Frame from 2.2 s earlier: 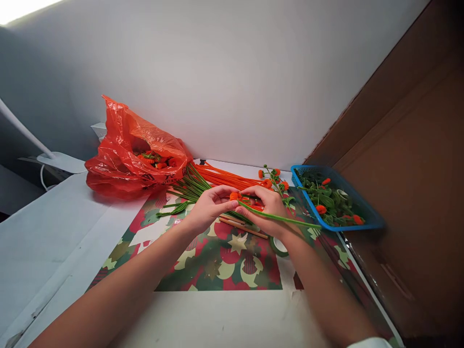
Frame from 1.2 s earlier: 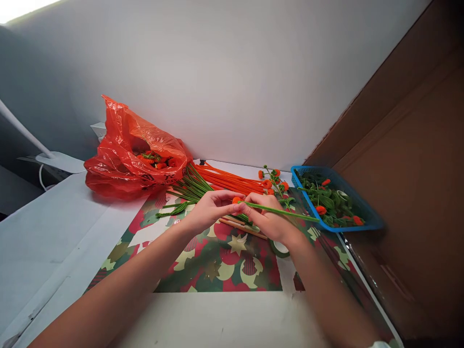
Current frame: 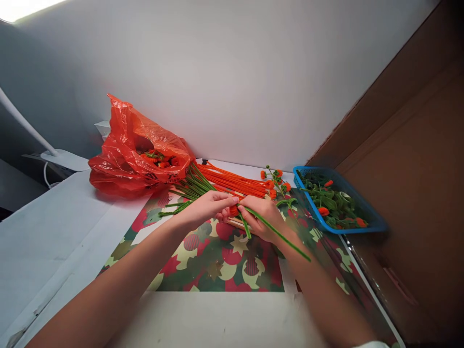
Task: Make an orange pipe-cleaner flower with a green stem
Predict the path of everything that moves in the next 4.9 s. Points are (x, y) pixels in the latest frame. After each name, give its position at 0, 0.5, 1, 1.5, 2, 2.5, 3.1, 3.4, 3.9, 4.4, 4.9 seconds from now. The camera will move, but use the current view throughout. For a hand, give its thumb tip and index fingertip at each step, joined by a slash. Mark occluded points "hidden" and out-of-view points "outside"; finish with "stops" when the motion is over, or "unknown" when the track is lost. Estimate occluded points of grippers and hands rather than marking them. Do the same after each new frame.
orange pipe-cleaner flower with green stem: (241, 208) (247, 208) (249, 204) (247, 203) (247, 203) (248, 203) (251, 206) (247, 203) (244, 200) (244, 201) (247, 198)
left hand: (242, 200)/(236, 213) (245, 206)/(244, 202) (244, 202)/(243, 195) (240, 202)/(244, 196) (242, 206)/(245, 210) (241, 212)/(242, 203) (238, 214)/(248, 219) (244, 210)/(245, 193) (243, 204)/(244, 201) (245, 207)/(241, 209) (250, 206)/(245, 203)
right hand: (241, 208)/(239, 215) (241, 207)/(248, 218) (243, 203)/(247, 213) (244, 195)/(243, 209) (239, 204)/(239, 220) (242, 206)/(245, 220) (240, 205)/(249, 213) (241, 198)/(247, 212) (247, 195)/(244, 193) (237, 206)/(241, 203) (242, 197)/(245, 202)

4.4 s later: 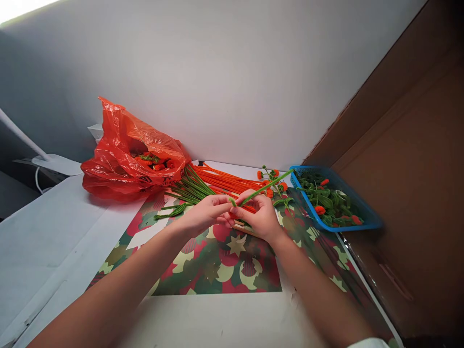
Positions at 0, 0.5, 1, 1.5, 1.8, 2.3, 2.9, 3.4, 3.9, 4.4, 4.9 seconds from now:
orange pipe-cleaner flower with green stem: (239, 202) (243, 199) (233, 196) (235, 198) (237, 198) (235, 196) (232, 199) (236, 193) (235, 200) (235, 191) (235, 194)
left hand: (241, 208)/(237, 210) (245, 207)/(241, 205) (236, 196)/(233, 198) (239, 200)/(236, 202) (238, 201)/(237, 202) (237, 199)/(236, 201) (241, 201)/(237, 201) (238, 195)/(240, 197) (232, 202)/(241, 197) (237, 193)/(240, 192) (236, 196)/(239, 197)
right hand: (232, 208)/(236, 204) (237, 198)/(240, 203) (236, 203)/(235, 205) (237, 207)/(239, 207) (236, 206)/(242, 198) (238, 201)/(249, 193) (245, 205)/(231, 201) (243, 199)/(241, 195) (240, 200)/(247, 198) (243, 196)/(245, 194) (242, 199)/(239, 201)

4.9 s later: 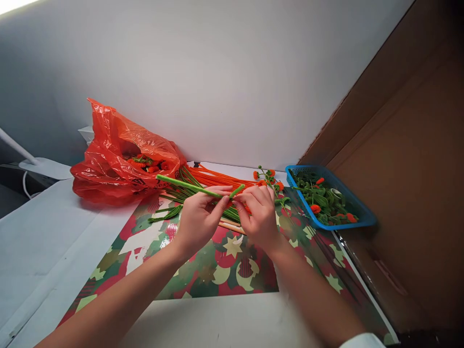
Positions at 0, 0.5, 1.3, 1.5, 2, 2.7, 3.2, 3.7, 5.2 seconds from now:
orange pipe-cleaner flower with green stem: (229, 195) (231, 200) (227, 196) (229, 202) (228, 209) (226, 198) (227, 198) (233, 201) (228, 199)
left hand: (230, 197)/(234, 198) (225, 203)/(236, 196) (231, 195)/(235, 197) (236, 206)/(239, 205) (233, 226)/(241, 221) (228, 193)/(226, 199) (230, 195)/(227, 198) (233, 201)/(232, 205) (222, 199)/(231, 192)
right hand: (237, 200)/(234, 202) (236, 198)/(233, 202) (236, 197)/(235, 193) (233, 201)/(232, 204) (235, 198)/(227, 193) (233, 200)/(229, 200) (231, 209)/(229, 209) (230, 211)/(228, 205) (233, 204)/(230, 207)

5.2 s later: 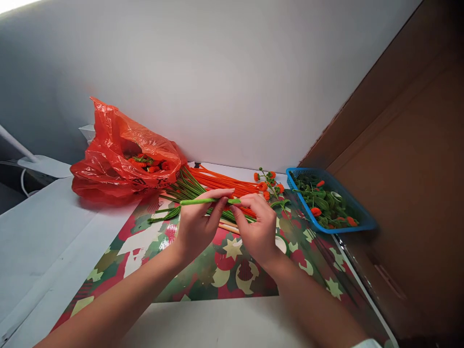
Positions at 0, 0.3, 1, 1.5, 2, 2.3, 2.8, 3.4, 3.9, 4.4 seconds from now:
left hand: (224, 200)/(232, 193) (226, 203)/(234, 192) (226, 206)/(235, 190) (229, 193)/(230, 186) (227, 199)/(229, 192) (225, 209)/(236, 202) (233, 196)/(234, 192) (233, 206)/(237, 192) (232, 201)/(235, 186) (229, 193)/(224, 189)
right hand: (235, 205)/(231, 208) (233, 204)/(231, 206) (234, 202)/(231, 207) (241, 195)/(242, 192) (235, 203)/(233, 208) (228, 204)/(227, 213) (233, 202)/(229, 200) (240, 201)/(237, 206) (237, 199)/(236, 200) (235, 202)/(234, 203)

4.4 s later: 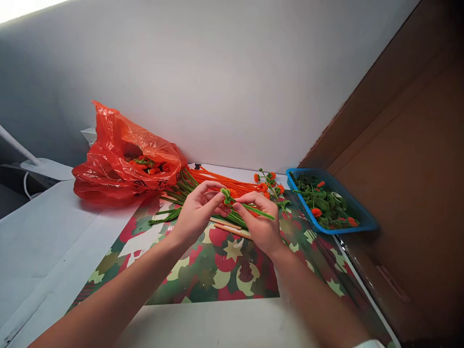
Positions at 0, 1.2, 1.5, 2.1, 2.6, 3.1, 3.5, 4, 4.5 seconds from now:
left hand: (229, 194)/(224, 190) (235, 202)/(237, 193) (233, 200)/(232, 190) (241, 205)/(240, 201) (230, 195)/(233, 199) (226, 201)/(231, 196) (225, 206)/(234, 200) (226, 201)/(230, 195) (224, 199)/(228, 195)
right hand: (235, 204)/(234, 205) (235, 203)/(232, 205) (235, 202)/(244, 196) (243, 206)/(234, 203) (237, 204)/(235, 200) (231, 205)/(232, 207) (231, 205)/(231, 209) (236, 202)/(233, 208) (232, 198)/(232, 202)

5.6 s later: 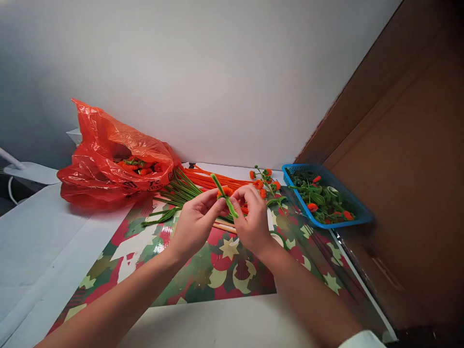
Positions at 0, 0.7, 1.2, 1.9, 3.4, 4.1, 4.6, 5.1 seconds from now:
orange pipe-cleaner flower with green stem: (225, 195) (227, 197) (232, 198) (226, 201) (228, 198) (234, 202) (232, 201) (229, 200)
left hand: (230, 200)/(228, 206) (226, 202)/(227, 191) (229, 203)/(236, 190) (232, 211)/(228, 196) (229, 204)/(228, 203) (235, 205)/(225, 210) (235, 206)/(226, 208) (232, 204)/(220, 206)
right hand: (233, 198)/(232, 206) (229, 197)/(232, 208) (232, 197)/(229, 198) (235, 198)/(236, 201) (233, 200)/(240, 213) (234, 195)/(230, 203) (234, 196)/(232, 197) (233, 194)/(234, 196)

